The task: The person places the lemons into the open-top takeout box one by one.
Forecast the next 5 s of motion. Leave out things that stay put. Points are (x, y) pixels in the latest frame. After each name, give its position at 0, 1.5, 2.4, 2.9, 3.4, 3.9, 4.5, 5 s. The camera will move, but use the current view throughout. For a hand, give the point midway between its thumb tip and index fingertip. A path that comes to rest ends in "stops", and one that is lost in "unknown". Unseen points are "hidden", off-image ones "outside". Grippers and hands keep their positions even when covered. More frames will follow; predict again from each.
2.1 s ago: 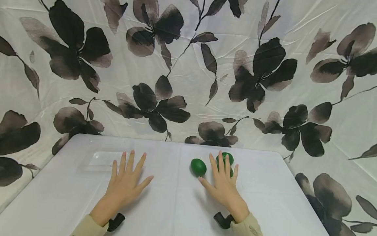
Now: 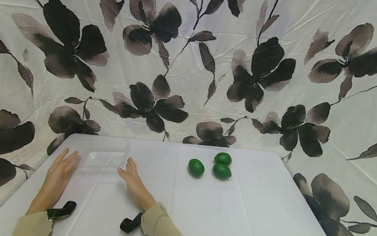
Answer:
clear plastic takeout box: (105, 157) (106, 158) (116, 161) (125, 165) (135, 167) (148, 171) (159, 174) (168, 175)
left hand: (65, 152) (74, 156) (85, 155) (94, 156) (108, 155) (124, 152) (140, 154) (151, 153)
right hand: (121, 162) (117, 167) (129, 170) (138, 172) (150, 176) (157, 184) (162, 195) (162, 198)

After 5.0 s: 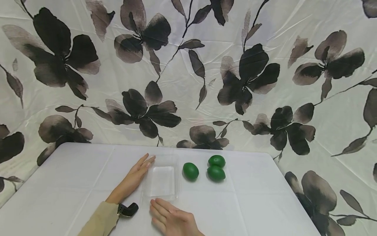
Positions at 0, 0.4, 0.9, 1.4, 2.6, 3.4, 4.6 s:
left hand: (145, 158) (146, 159) (146, 159) (145, 157) (153, 177) unknown
right hand: (157, 202) (158, 202) (159, 200) (158, 205) (193, 152) (183, 162) (179, 170)

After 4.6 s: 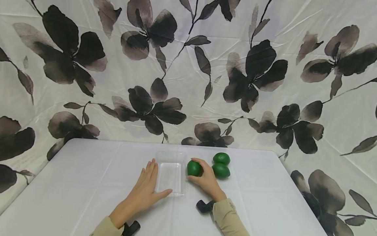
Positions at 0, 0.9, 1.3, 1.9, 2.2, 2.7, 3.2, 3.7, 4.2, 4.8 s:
green lemon: (194, 168) (196, 152) (184, 149) (172, 160) (169, 164) (168, 166) (166, 165) (167, 164) (166, 166) (170, 169)
right hand: (183, 167) (187, 149) (175, 147) (163, 159) (161, 164) (160, 165) (163, 165) (163, 161) (165, 161) (168, 157)

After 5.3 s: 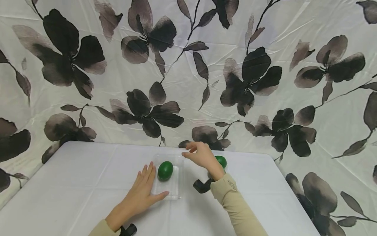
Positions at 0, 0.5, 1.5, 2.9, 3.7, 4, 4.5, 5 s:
green lemon: (218, 173) (218, 173) (216, 176) (203, 183) (199, 182) (197, 173) (184, 170) (177, 172)
right hand: (178, 151) (207, 149) (212, 169) (193, 182) (190, 182) (189, 173) (175, 169) (168, 174)

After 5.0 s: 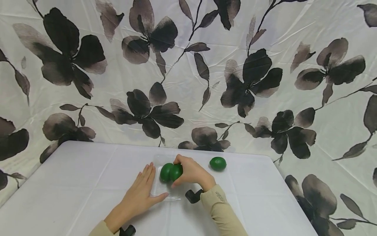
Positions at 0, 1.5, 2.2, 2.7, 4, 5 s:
green lemon: (177, 173) (172, 180) stops
right hand: (168, 175) (167, 178) (168, 174) (176, 164) (210, 157) (200, 162)

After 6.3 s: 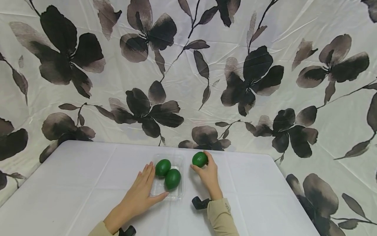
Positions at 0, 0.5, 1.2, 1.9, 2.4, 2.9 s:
green lemon: (200, 160) (188, 158) (167, 178) (161, 183) stops
right hand: (192, 157) (181, 155) (159, 177) (155, 179) stops

